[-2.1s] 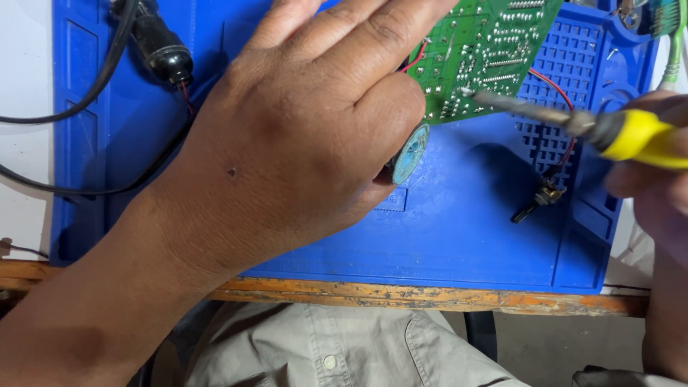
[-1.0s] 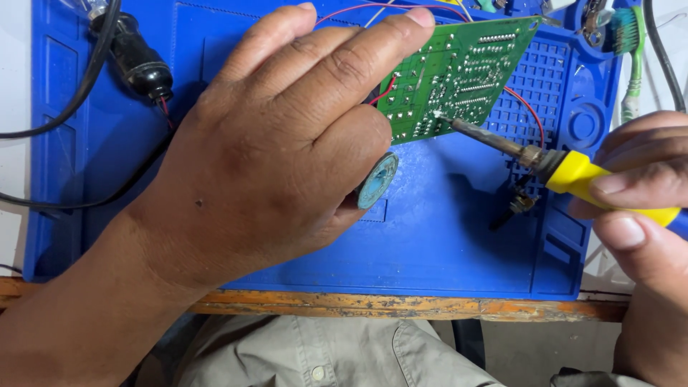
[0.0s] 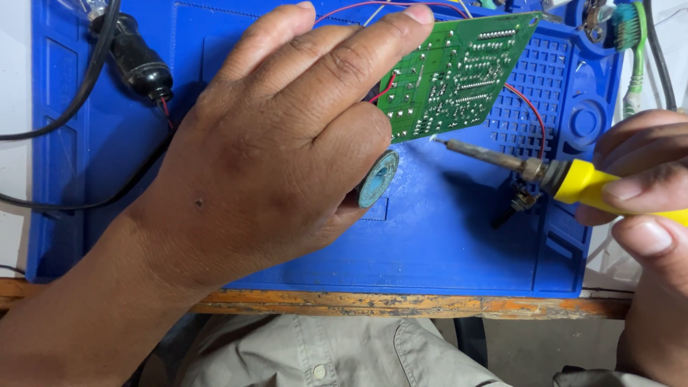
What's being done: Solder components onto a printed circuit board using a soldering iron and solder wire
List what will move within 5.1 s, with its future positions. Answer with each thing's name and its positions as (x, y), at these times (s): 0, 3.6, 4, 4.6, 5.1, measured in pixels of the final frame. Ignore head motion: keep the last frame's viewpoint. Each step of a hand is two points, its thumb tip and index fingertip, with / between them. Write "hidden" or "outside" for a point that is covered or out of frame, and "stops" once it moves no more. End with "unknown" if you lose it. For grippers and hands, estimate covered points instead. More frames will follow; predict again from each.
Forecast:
yellow-handled soldering iron: (572, 181) hidden (581, 139) (580, 123) (590, 122)
left hand: (339, 146)/(339, 157) (331, 133)/(331, 151) (336, 118)/(335, 152) (340, 119)/(338, 148) (354, 118)/(339, 148)

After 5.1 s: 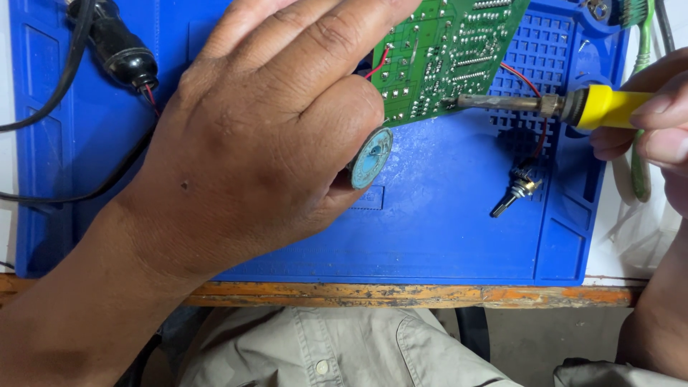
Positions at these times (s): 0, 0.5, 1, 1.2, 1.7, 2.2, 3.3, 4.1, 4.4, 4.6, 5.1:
yellow-handled soldering iron: (592, 108) (589, 110) (585, 117) (588, 116) (581, 116) (577, 116) (575, 116) (578, 114) (575, 115) stops
blue solder wire spool: (370, 158) (371, 157) (371, 155) (372, 154) (382, 162) (427, 144) (425, 137) stops
left hand: (346, 105)/(331, 135) (320, 109)/(327, 136) (322, 102)/(327, 132) (325, 108)/(327, 134) (346, 109)/(334, 138) (376, 131)/(370, 126) (381, 122)/(373, 130) (383, 125)/(374, 126) (385, 130)/(376, 129) (389, 131)/(376, 126) (381, 119)/(376, 123)
right hand: (640, 134)/(635, 112) (644, 136)/(631, 116) (647, 135)/(631, 118) (644, 135)/(631, 118) (644, 131)/(627, 115) (638, 134)/(623, 112) (632, 133)/(617, 114) (637, 134)/(624, 109) (633, 133)/(620, 109) stops

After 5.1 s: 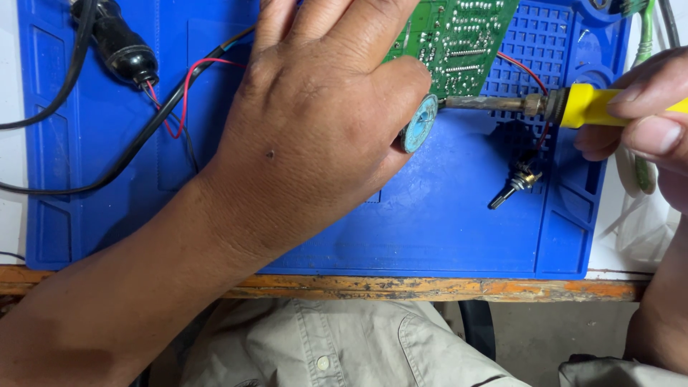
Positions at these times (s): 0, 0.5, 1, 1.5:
right hand: (636, 123)/(621, 98) (635, 123)/(620, 97) (642, 123)/(626, 99) (650, 134)/(635, 108)

